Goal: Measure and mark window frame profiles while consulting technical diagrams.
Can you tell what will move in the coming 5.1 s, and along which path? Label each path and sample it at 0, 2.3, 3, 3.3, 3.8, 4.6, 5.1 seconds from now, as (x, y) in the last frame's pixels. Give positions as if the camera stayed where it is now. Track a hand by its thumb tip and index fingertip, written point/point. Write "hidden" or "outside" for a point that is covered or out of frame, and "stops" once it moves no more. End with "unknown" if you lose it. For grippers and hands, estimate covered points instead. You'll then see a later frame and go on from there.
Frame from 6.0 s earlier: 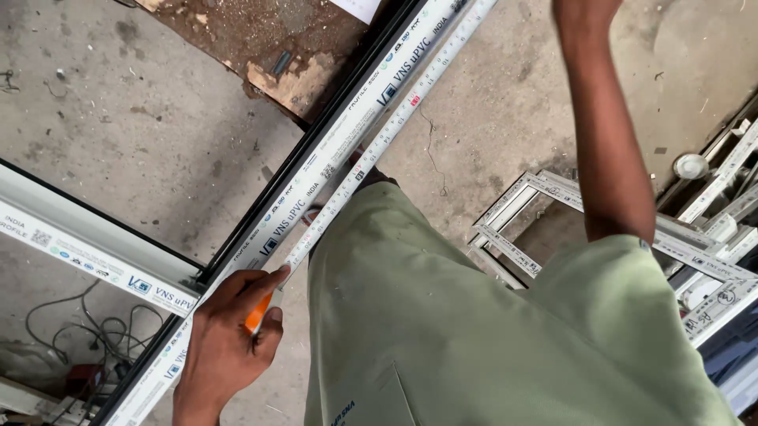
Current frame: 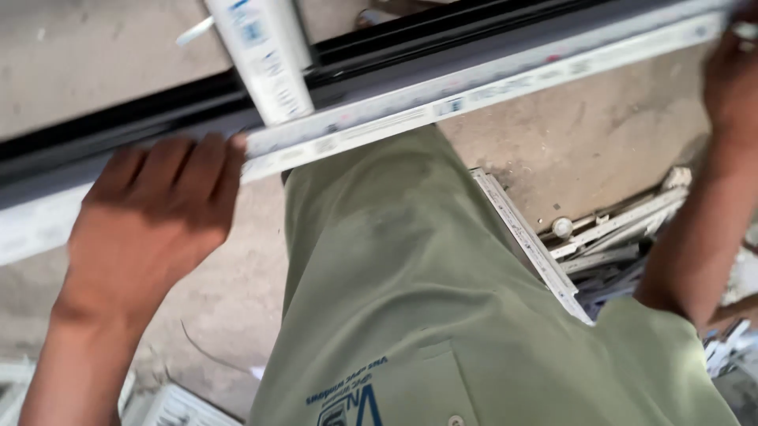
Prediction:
orange tape measure: (178, 166) (115, 187) (154, 190) (153, 192) (153, 186) stops
grey and black marker pen: hidden (543, 116) (341, 128) (340, 132) (325, 128) (329, 126) (324, 131)
left hand: (223, 156)/(221, 146) (186, 174)/(187, 150) (209, 166)/(193, 144) (206, 171)/(196, 138) (210, 157)/(193, 133) (207, 144)/(185, 136) (210, 150)/(185, 141)
right hand: (723, 79)/(731, 70) (556, 181)/(548, 140) (304, 142)/(294, 115) (306, 145)/(295, 121) (300, 149)/(285, 119) (306, 144)/(291, 113) (303, 148)/(290, 116)

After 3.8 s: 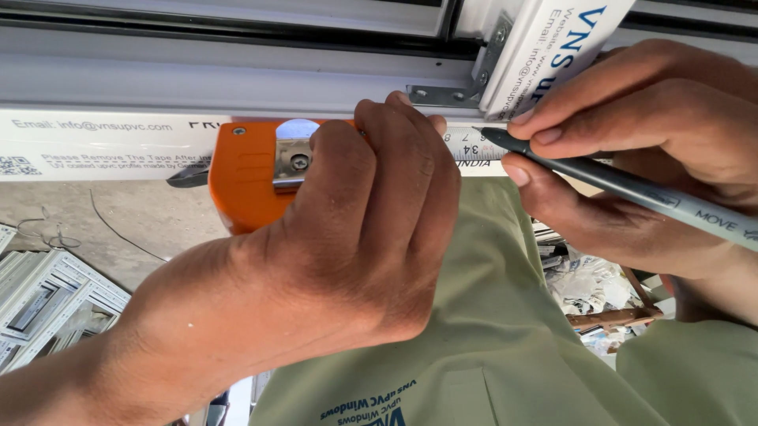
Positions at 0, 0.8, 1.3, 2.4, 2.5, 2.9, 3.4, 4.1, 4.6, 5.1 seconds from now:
orange tape measure: (270, 172) (268, 168) (274, 171) (278, 177) (278, 178) (279, 173) (281, 170) (300, 228) (300, 223) (299, 219)
grey and black marker pen: (634, 187) (628, 179) (618, 183) (620, 188) (622, 188) (625, 186) (636, 181) (635, 218) stops
left hand: (388, 148)/(380, 95) (401, 127)/(367, 97) (405, 140)/(363, 108) (409, 139)/(375, 105) (411, 143)/(374, 104) (409, 142)/(371, 105) (385, 142)/(380, 99) (371, 188)/(389, 156) (379, 182)/(402, 150) (375, 180)/(410, 148)
right hand: (513, 169)/(553, 132) (516, 161)/(563, 124) (511, 167)/(561, 129) (509, 165)/(558, 137) (510, 164)/(559, 136) (508, 159)/(561, 130) (518, 159)/(571, 130) (498, 171)/(541, 143) (486, 159)/(532, 130) (486, 151)/(534, 129)

